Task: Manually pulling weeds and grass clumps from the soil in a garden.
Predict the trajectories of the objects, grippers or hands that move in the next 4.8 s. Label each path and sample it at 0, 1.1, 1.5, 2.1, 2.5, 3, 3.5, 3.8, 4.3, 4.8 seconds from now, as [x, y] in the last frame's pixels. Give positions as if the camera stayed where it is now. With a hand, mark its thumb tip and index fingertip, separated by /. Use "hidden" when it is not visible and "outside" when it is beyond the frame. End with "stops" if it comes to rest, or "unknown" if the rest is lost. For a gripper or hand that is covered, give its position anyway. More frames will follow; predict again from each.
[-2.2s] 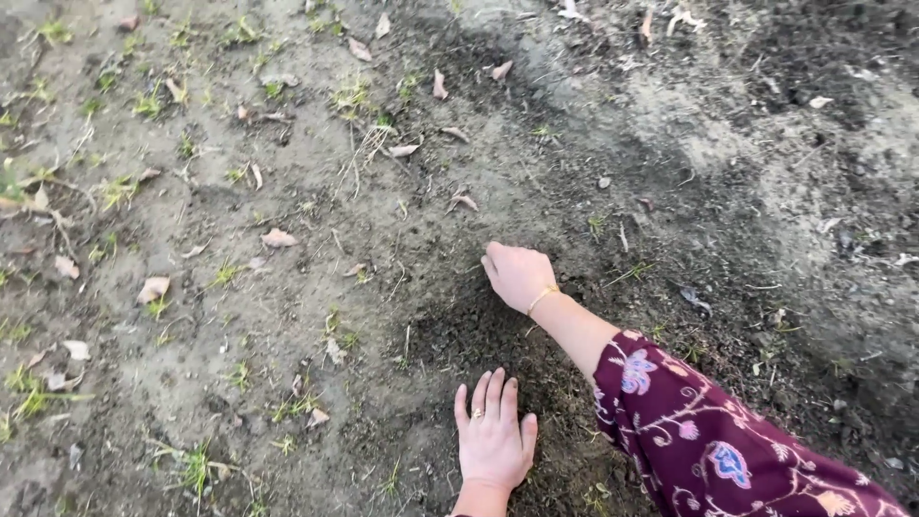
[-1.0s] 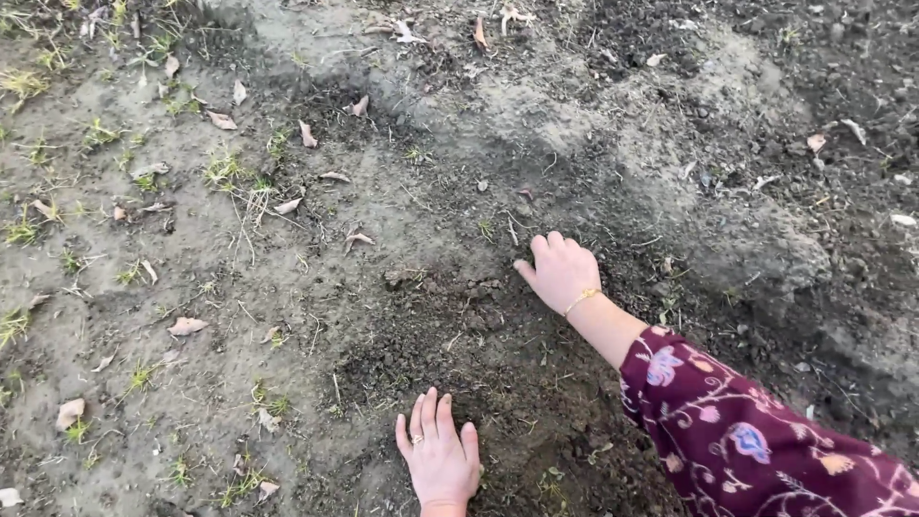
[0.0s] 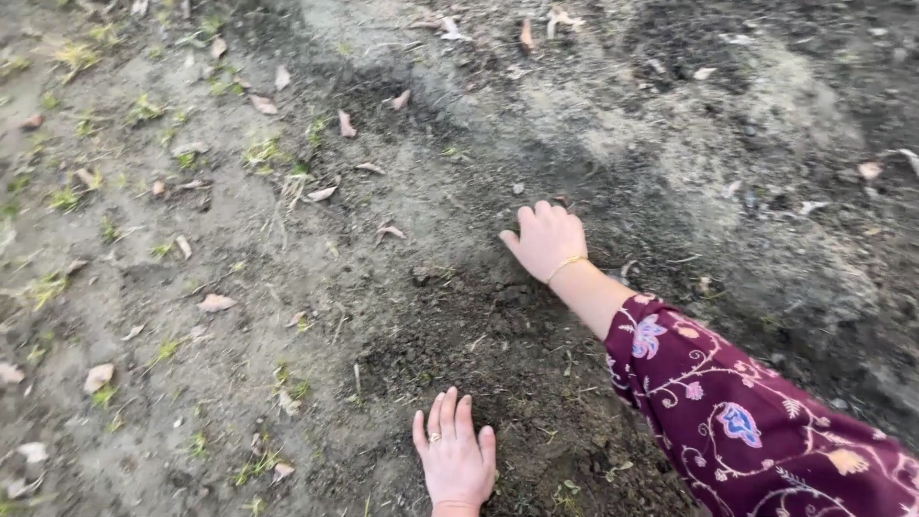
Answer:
handful of weeds and soil: hidden [433, 365] [458, 346] [565, 405] [555, 433] [564, 431] [554, 435] [553, 445] [557, 445] [545, 457]
left hand: [487, 427]/[468, 400] [495, 426]/[474, 397] [483, 499]/[463, 464] outside outside outside outside outside outside outside
right hand: [503, 230]/[527, 227] [434, 369]/[425, 358] [447, 355]/[449, 348] [540, 381]/[539, 391] [533, 415]/[532, 429] [535, 411]/[534, 416] [530, 415]/[530, 419] [529, 423]/[529, 432] [533, 424]/[534, 433] [520, 435]/[523, 448]

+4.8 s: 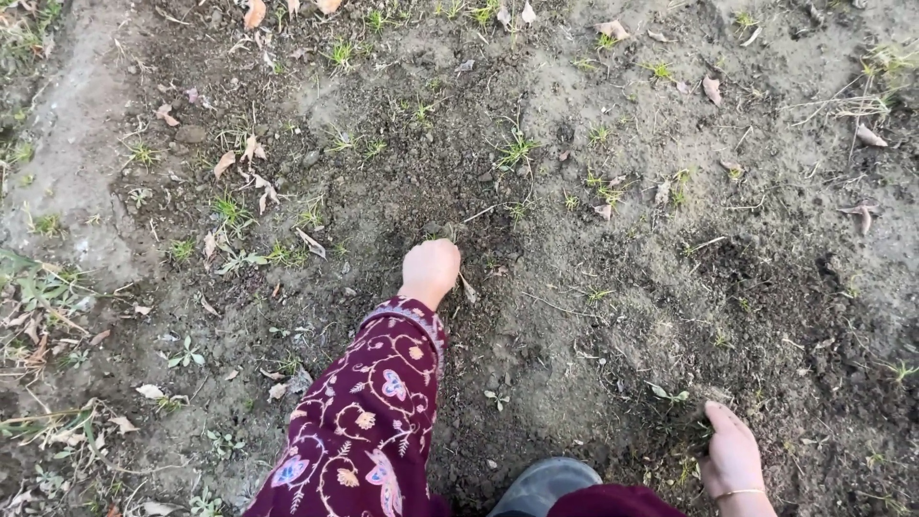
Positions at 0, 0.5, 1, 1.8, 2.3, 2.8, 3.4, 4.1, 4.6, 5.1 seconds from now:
handful of weeds and soil: [704, 434] [712, 440] [714, 448] [719, 451] [715, 447] [712, 446] [709, 445] [705, 442] stops
weed clump with roots: [438, 240] [383, 249] [433, 246] [359, 247] [417, 262] [411, 253] [548, 278] hidden hidden [662, 175]
left hand: [441, 254]/[446, 269] [388, 249]/[396, 265] [444, 243]/[426, 236] [358, 243]/[354, 244] [427, 272]/[424, 262] [406, 251]/[408, 254] [549, 276]/[547, 290] [595, 276]/[587, 295] [647, 224]/[629, 237] [670, 191]/[660, 197]
right hand: [709, 404]/[698, 410] [721, 412]/[707, 415] [723, 420]/[714, 415] [726, 421]/[715, 417] [724, 420]/[713, 420] [718, 421]/[706, 422] [711, 416]/[707, 424] stops

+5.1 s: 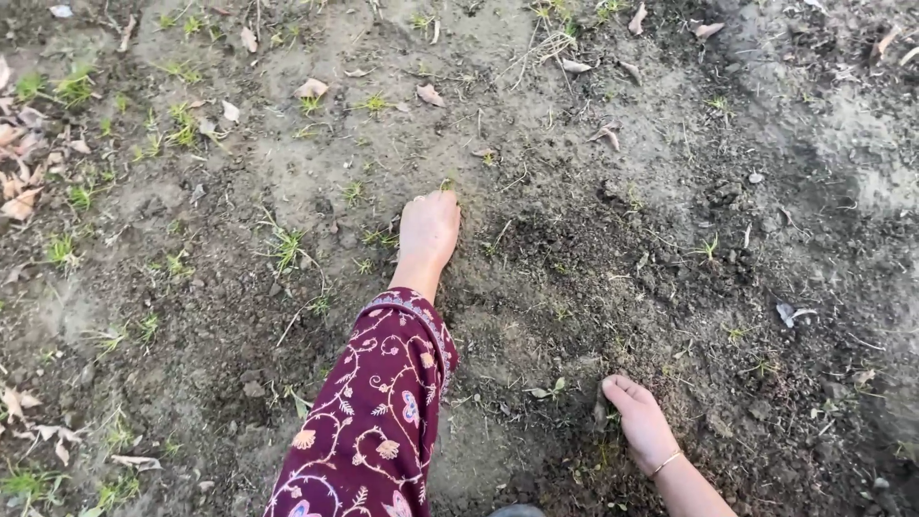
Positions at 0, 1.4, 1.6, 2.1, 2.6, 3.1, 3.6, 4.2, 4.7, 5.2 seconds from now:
handful of weeds and soil: [606, 411] [600, 413] [602, 411] [700, 314] [697, 304] outside outside outside hidden hidden
weed clump with roots: [448, 188] hidden hidden [546, 264] [636, 290] outside outside outside hidden hidden
left hand: [451, 208]/[448, 216] [484, 251]/[478, 257] [486, 246]/[478, 254] [549, 260]/[553, 260] [622, 250]/[630, 256] outside outside [898, 411]/outside outside outside
right hand: [603, 381]/[600, 403] [599, 383]/[597, 405] [599, 381]/[598, 404] [687, 315]/[685, 309] [714, 276]/[696, 270] outside/[896, 278] outside outside outside outside

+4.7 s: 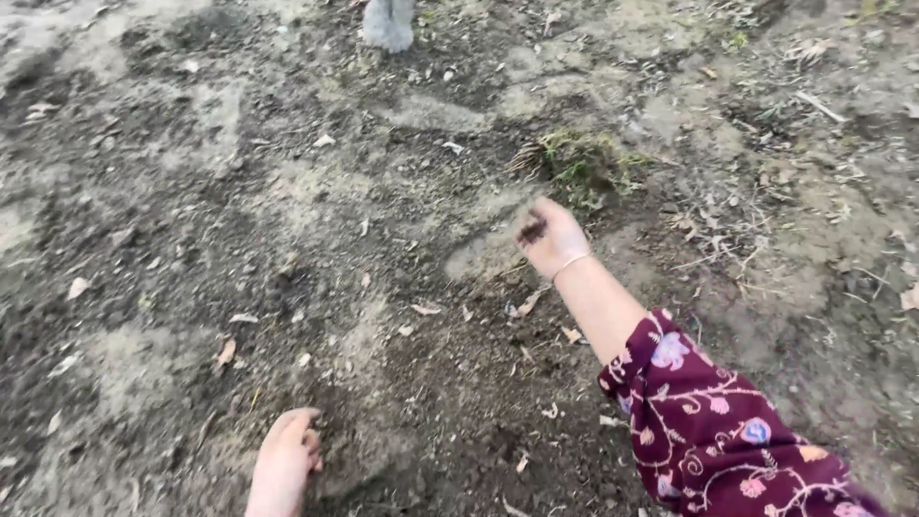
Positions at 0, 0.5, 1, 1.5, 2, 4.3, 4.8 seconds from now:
left hand: [306, 427]/[320, 417] outside outside outside outside outside outside
right hand: [536, 204]/[530, 212] [360, 318]/[341, 338] outside outside outside unknown

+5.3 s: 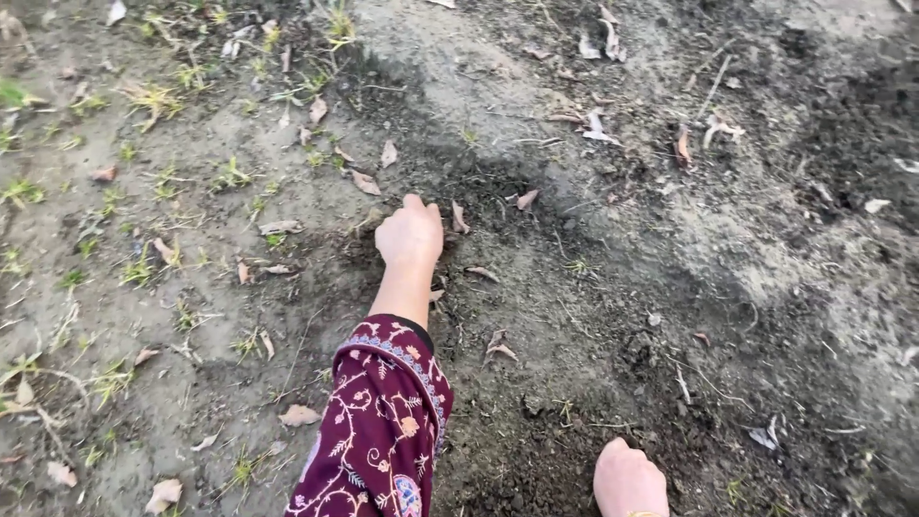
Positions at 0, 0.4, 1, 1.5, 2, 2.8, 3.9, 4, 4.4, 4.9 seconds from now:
yellow-green grass clump with dry stems: [425, 223] [423, 222] [426, 218] [402, 247] [425, 230] [419, 231] [429, 293] [447, 280] [575, 278] [609, 292]
left hand: [433, 208]/[418, 215] [409, 205]/[414, 223] [423, 213]/[427, 223] [383, 220]/[393, 243] [430, 230]/[420, 233] [410, 228]/[412, 241] [429, 287]/[423, 295] [441, 277]/[438, 289] [592, 261]/[564, 255] [609, 263]/[593, 286]

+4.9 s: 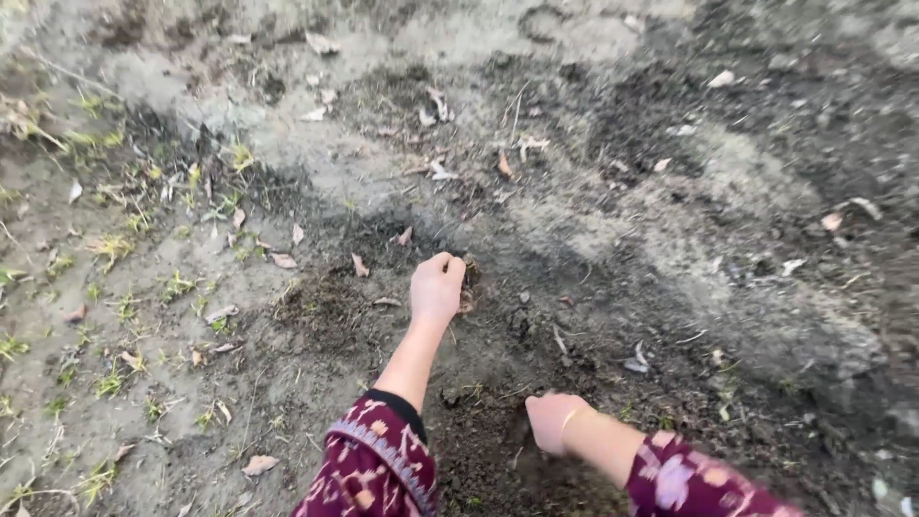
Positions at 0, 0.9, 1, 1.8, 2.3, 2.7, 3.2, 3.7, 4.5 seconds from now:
yellow-green grass clump with dry stems: [465, 284] outside outside hidden hidden hidden hidden hidden hidden
left hand: [456, 262]/[445, 281] outside outside outside/[918, 394] [656, 391]/[620, 410] outside outside outside outside
right hand: [535, 419]/[539, 416] outside outside outside [872, 376]/[854, 374] [671, 395]/[665, 389] [527, 492]/[529, 477] outside [555, 482]/[551, 487]

